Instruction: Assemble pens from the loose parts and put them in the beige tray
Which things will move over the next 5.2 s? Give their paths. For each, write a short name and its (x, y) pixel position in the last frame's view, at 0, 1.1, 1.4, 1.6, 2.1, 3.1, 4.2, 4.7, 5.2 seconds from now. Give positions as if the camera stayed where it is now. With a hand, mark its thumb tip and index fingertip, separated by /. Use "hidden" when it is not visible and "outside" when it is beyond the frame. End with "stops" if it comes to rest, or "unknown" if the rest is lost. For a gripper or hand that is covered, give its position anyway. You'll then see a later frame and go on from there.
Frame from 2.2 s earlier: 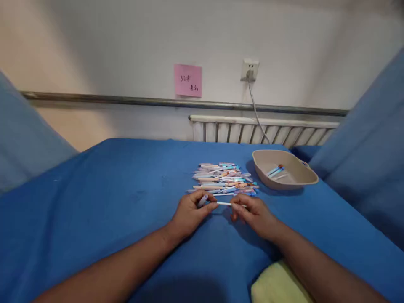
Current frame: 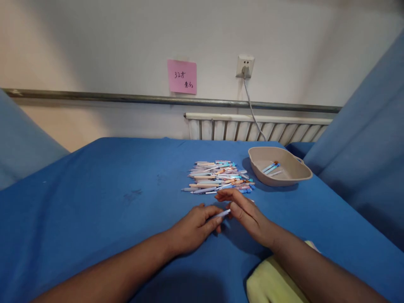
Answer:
pale blue pen grip section: (218, 217) (199, 208) (199, 209) (195, 204) (197, 209) (212, 215) (214, 218) (210, 219) (209, 216)
white ink refill: (227, 211) (210, 188) (209, 187) (203, 183) (210, 188) (222, 209) hidden hidden (220, 212)
orange patterned pen barrel: hidden (241, 197) (238, 197) (237, 197) (235, 192) (232, 205) (232, 209) stops
left hand: (225, 218)/(223, 232) (209, 197)/(214, 189) (208, 197)/(212, 188) (203, 192)/(207, 183) (209, 197)/(213, 190) (221, 216)/(227, 215) (222, 222)/(224, 220) (219, 222)/(223, 224) (220, 215)/(224, 219)
right hand: (231, 205)/(219, 195) (243, 189)/(244, 188) (244, 199)/(243, 198) (243, 199)/(242, 199) (238, 191)/(238, 193) (235, 196)/(236, 203) (232, 213)/(230, 214) stops

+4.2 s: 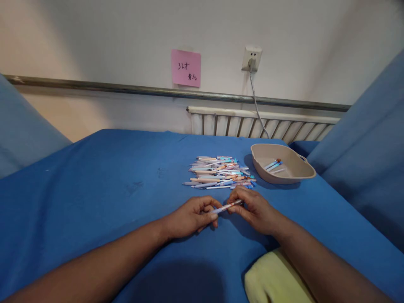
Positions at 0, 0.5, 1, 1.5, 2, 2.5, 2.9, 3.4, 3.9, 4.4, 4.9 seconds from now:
pale blue pen grip section: (214, 212) (209, 213) (209, 210) hidden hidden hidden hidden (206, 204) (210, 210) stops
white ink refill: hidden hidden (221, 207) (214, 188) (211, 184) (214, 188) (218, 195) (220, 199) hidden hidden hidden
orange patterned pen barrel: (232, 205) (231, 206) (232, 204) (243, 190) (242, 199) stops
pink patterned pen barrel: hidden hidden hidden (236, 187) (236, 187) (237, 191) (234, 194) (232, 195) (226, 206) stops
left hand: (222, 216)/(224, 215) (219, 217)/(222, 219) (220, 210)/(224, 214) (214, 193)/(214, 196) (212, 189)/(212, 189) (213, 192)/(214, 194) (215, 199)/(219, 202) (216, 202)/(223, 207) (219, 214)/(222, 203) (218, 214)/(221, 209) (220, 213)/(221, 212)
right hand: (232, 208)/(230, 209) (229, 208)/(230, 209) (230, 209)/(229, 209) (243, 190)/(243, 192) (245, 187)/(239, 183) (243, 194)/(244, 191) (236, 196)/(231, 193) (235, 198)/(229, 197) (229, 207)/(225, 208) stops

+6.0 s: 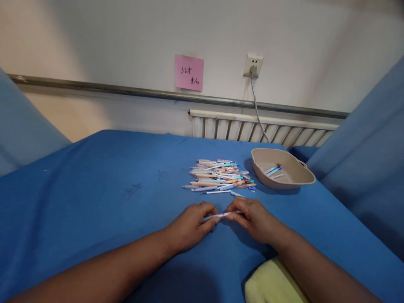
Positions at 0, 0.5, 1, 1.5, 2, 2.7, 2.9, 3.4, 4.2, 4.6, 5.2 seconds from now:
pale blue pen grip section: (209, 218) (209, 219) (208, 218) (205, 209) (206, 210) (208, 211) (208, 212) (212, 219) (211, 215) (210, 211) (213, 218)
white ink refill: hidden (220, 216) (219, 216) (218, 206) (216, 190) (219, 200) (219, 209) hidden hidden hidden hidden
pink patterned pen barrel: (230, 214) (229, 215) (229, 215) (232, 201) (237, 197) hidden hidden hidden hidden hidden hidden
peach pen barrel with brown end: hidden hidden hidden hidden hidden (234, 198) (228, 206) (229, 212) (229, 210) (229, 207) (238, 196)
left hand: (219, 220)/(219, 222) (220, 219)/(217, 223) (219, 220)/(217, 223) (214, 208)/(216, 216) (214, 194)/(213, 200) (219, 204)/(217, 212) (220, 211)/(222, 216) (220, 221)/(224, 209) (221, 217)/(222, 219) (221, 215)/(221, 213) (221, 203)/(228, 219)
right hand: (228, 216)/(228, 217) (227, 215)/(228, 219) (226, 215)/(227, 218) (236, 198)/(237, 207) (241, 188)/(234, 182) (234, 197)/(228, 199) (228, 206)/(223, 209) (225, 215)/(223, 216) (228, 217)/(223, 214) (226, 214)/(223, 206) (230, 206)/(229, 207)

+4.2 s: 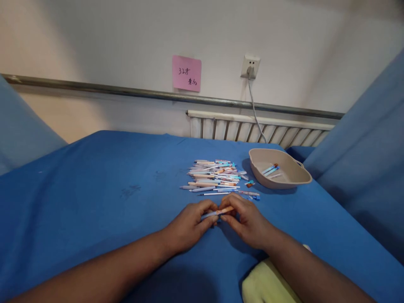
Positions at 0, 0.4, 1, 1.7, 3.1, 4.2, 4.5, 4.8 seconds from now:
pale blue pen grip section: (209, 215) (208, 212) (211, 218) (205, 224) (217, 218) (213, 217) (218, 217) (219, 216)
peach pen barrel with brown end: (227, 210) (227, 207) (236, 196) (230, 200) (233, 201) (226, 207) (231, 203) (230, 203)
left hand: (219, 217)/(220, 219) (219, 215)/(219, 213) (218, 203)/(225, 219) (221, 209)/(220, 211) (226, 227)/(220, 235) (222, 220)/(225, 223) (225, 223)/(218, 236) (228, 226)/(221, 232)
right hand: (226, 217)/(221, 214) (224, 214)/(221, 206) (227, 206)/(227, 207) (223, 209)/(224, 210) (223, 205)/(232, 210) (230, 197)/(237, 204) (227, 207)/(225, 211) (225, 206)/(226, 207)

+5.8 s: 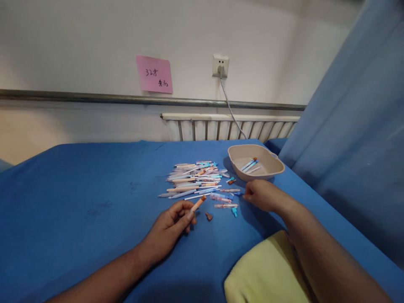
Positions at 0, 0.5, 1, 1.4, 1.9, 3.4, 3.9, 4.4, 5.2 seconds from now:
pale blue pen grip section: (187, 216) (184, 219) (179, 218) (175, 218) (171, 217) hidden hidden hidden hidden
peach pen barrel with brown end: (198, 204) (197, 208) (195, 226) (193, 229) (169, 191) (191, 206) (196, 212) stops
turquoise pen clicker: hidden hidden hidden hidden hidden (220, 195) (209, 205) (209, 210) (208, 206)
left hand: (197, 213)/(197, 212) (196, 216)/(196, 215) (195, 225)/(197, 225) (193, 228)/(195, 232) (176, 198)/(175, 197) (190, 211)/(197, 211) (192, 219)/(203, 216) (194, 221)/(204, 222) (195, 219)/(202, 222)
right hand: (246, 197)/(249, 200) (237, 202)/(237, 203) (228, 204)/(230, 204) (228, 202)/(230, 204) (235, 192)/(232, 190) (219, 194)/(216, 192) (213, 206)/(212, 205) (214, 208)/(209, 208) (213, 208)/(207, 203)

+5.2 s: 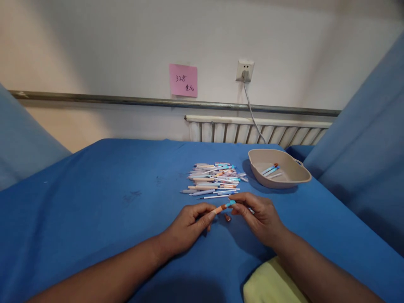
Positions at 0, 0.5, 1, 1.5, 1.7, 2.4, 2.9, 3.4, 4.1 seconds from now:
turquoise pen clicker: (230, 204) (230, 209) (232, 214) (230, 205) (231, 209) (234, 205) (231, 196) (232, 204) (232, 200)
left hand: (217, 214)/(222, 219) (217, 218)/(222, 222) (219, 221)/(223, 226) (218, 216)/(223, 221) (220, 220)/(224, 223) (221, 218)/(227, 223) (224, 214)/(227, 220) (226, 217)/(227, 224) (225, 218)/(226, 225)
right hand: (234, 206)/(229, 201) (231, 206)/(234, 215) (231, 205)/(238, 223) (234, 206)/(232, 208) (233, 205)/(238, 215) (254, 184)/(242, 210) (235, 195)/(232, 192) (231, 198)/(238, 204) (235, 195)/(235, 201)

